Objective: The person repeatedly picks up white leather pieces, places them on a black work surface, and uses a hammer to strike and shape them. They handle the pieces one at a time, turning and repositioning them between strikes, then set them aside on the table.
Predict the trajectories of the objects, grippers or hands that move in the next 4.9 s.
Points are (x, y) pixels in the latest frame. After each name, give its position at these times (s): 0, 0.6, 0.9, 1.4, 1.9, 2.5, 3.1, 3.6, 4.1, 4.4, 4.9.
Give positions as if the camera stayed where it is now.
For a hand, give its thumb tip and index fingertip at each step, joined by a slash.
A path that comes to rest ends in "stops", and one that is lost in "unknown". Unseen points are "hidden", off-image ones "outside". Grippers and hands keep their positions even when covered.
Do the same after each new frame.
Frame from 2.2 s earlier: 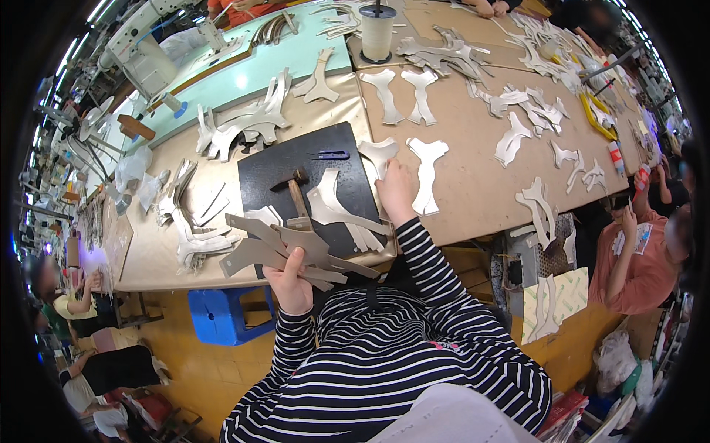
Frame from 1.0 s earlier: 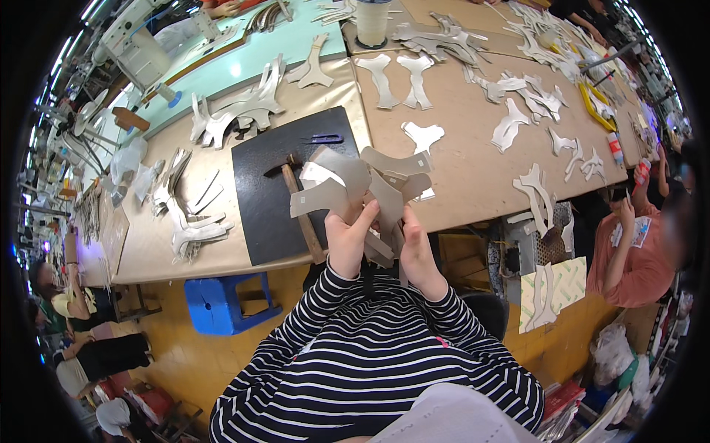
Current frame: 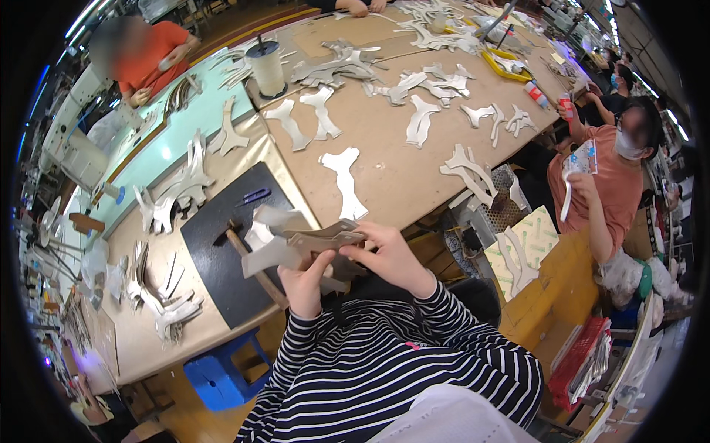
bunch of white leather pieces: (277, 241) (318, 274) (222, 290) (162, 351) (176, 295) (201, 229) (273, 244) (255, 272) (255, 264) (273, 263) (271, 266)
small stack of forked leather pieces: (331, 237) (374, 263) (484, 124) (498, 64) (474, 80) (458, 77) stops
left hand: (331, 253)/(319, 241) (349, 291)/(348, 284) (243, 287)/(247, 282) (153, 326)/(159, 322) (152, 280)/(159, 274) (214, 237)/(228, 231) (301, 258)/(306, 250) (272, 286)/(278, 281) (271, 282)/(268, 276) (301, 290)/(285, 299) (287, 288)/(261, 267)
right hand: (345, 255)/(342, 232) (388, 281)/(386, 267) (497, 131)/(500, 123) (502, 66)/(503, 69) (489, 86)/(487, 86) (458, 45)/(447, 41) (311, 218)/(300, 205) (289, 249)/(278, 235) (280, 241)/(281, 239) (285, 236)/(274, 224) (290, 258)/(285, 258)

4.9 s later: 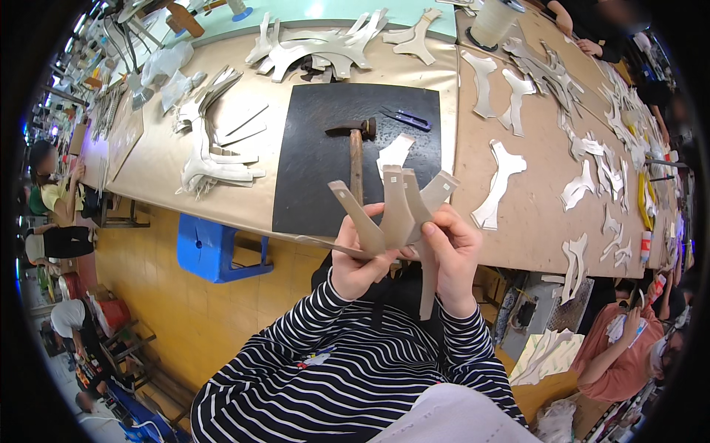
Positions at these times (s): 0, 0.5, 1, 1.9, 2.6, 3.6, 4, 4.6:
bunch of white leather pieces: (394, 216) (395, 213) (403, 201) (418, 202) (419, 204) (399, 188) (393, 205) (347, 192)
Y-shaped white leather piece: hidden hidden hidden (418, 231) (460, 299) (502, 168) stops
left hand: (392, 251)/(379, 205) (395, 233)/(385, 220) (399, 224)/(395, 216) (421, 237)/(421, 219) (414, 234)/(413, 218) (402, 219)/(396, 204) (389, 237)/(387, 212) (349, 222)/(338, 198)
right hand: (423, 226)/(419, 221) (419, 227)/(422, 214) (433, 233)/(441, 217) (409, 249)/(440, 214) (452, 286)/(468, 273) (466, 207)/(475, 179) (401, 232)/(408, 208) (470, 217)/(465, 203)

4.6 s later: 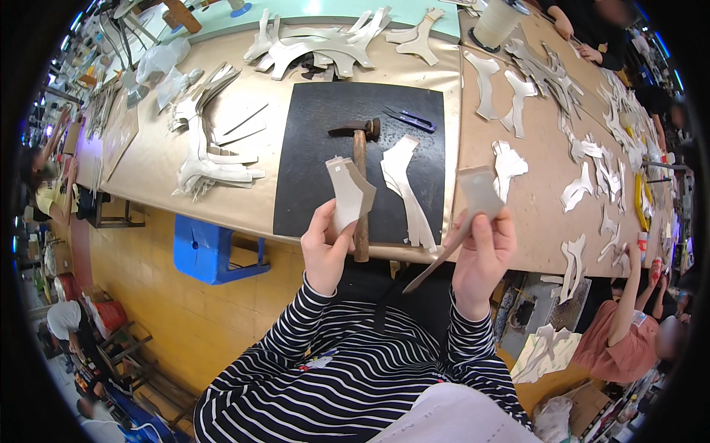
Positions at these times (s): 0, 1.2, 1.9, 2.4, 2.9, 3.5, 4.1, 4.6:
bunch of white leather pieces: (351, 194) (374, 206) (301, 181) (296, 176) (289, 173) (297, 179) (311, 163) (418, 185)
forked white leather piece: hidden (363, 251) (403, 170) (412, 183) (558, 119) (502, 88) (612, 185) (580, 191)
left hand: (352, 225)/(342, 200) (354, 228)/(377, 226) (305, 199)/(287, 175) (307, 196)/(297, 177) (292, 190)/(301, 187) (299, 200)/(309, 197) (312, 182)/(322, 177) (414, 216)/(423, 196)
right hand: (479, 222)/(473, 208) (376, 246)/(382, 241) (410, 155)/(416, 152) (432, 188)/(440, 169) (564, 113)/(565, 105) (492, 68)/(498, 61) (615, 176)/(616, 172) (574, 178)/(585, 173)

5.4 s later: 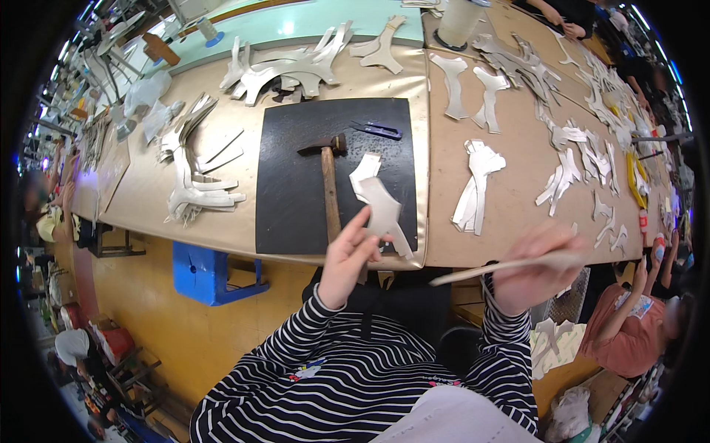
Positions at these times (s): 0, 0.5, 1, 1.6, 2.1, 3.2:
bunch of white leather pieces: (380, 208) (329, 197) (316, 198) (320, 199) (376, 193) (374, 144)
long-tailed white leather piece: (538, 262) (551, 141) (421, 177) (369, 204) (469, 206) (556, 238)
stacked long-tailed white leather pieces: (364, 177) (364, 177) (364, 177) (364, 177) (364, 177) (400, 169)
left hand: (374, 241)/(367, 206) (336, 218)/(338, 201) (340, 217)/(325, 194) (341, 220)/(324, 196) (375, 203)/(372, 205) (392, 151)/(398, 145)
right hand: (559, 259)/(566, 235) (561, 147)/(562, 119) (418, 191)/(432, 151) (381, 212)/(386, 204) (465, 215)/(460, 209) (550, 251)/(549, 241)

